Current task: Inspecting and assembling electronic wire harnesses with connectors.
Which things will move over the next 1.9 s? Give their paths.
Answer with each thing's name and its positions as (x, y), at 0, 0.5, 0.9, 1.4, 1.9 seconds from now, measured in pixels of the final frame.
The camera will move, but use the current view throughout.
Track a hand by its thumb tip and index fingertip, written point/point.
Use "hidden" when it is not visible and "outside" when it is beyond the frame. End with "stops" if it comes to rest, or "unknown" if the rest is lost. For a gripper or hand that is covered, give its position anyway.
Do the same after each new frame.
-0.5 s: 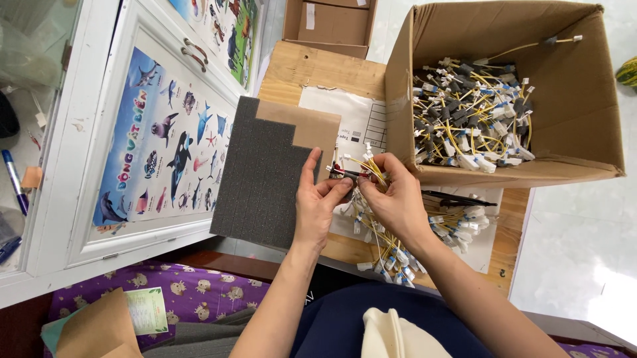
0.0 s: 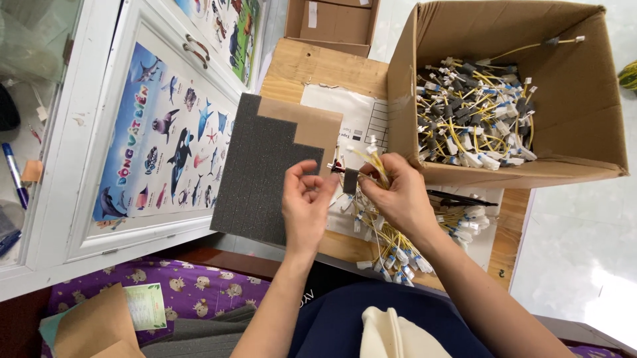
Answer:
grey foam strip: (350, 181) (354, 176) (348, 193) (351, 200) hidden
single yellow wire harness with white connectors: (365, 177) (364, 189) (362, 195) (364, 201) (456, 118)
bunch of yellow wire harnesses: (383, 178) (390, 182) (390, 190) (387, 189) (604, 165)
left hand: (336, 181)/(312, 163) (296, 158)/(350, 176) (351, 201)/(342, 159) (354, 214)/(343, 152) (417, 119)/(421, 102)
right hand: (364, 181)/(366, 172) (366, 187)/(373, 192) (364, 195)/(370, 201) (369, 195)/(367, 203) (628, 130)/(593, 124)

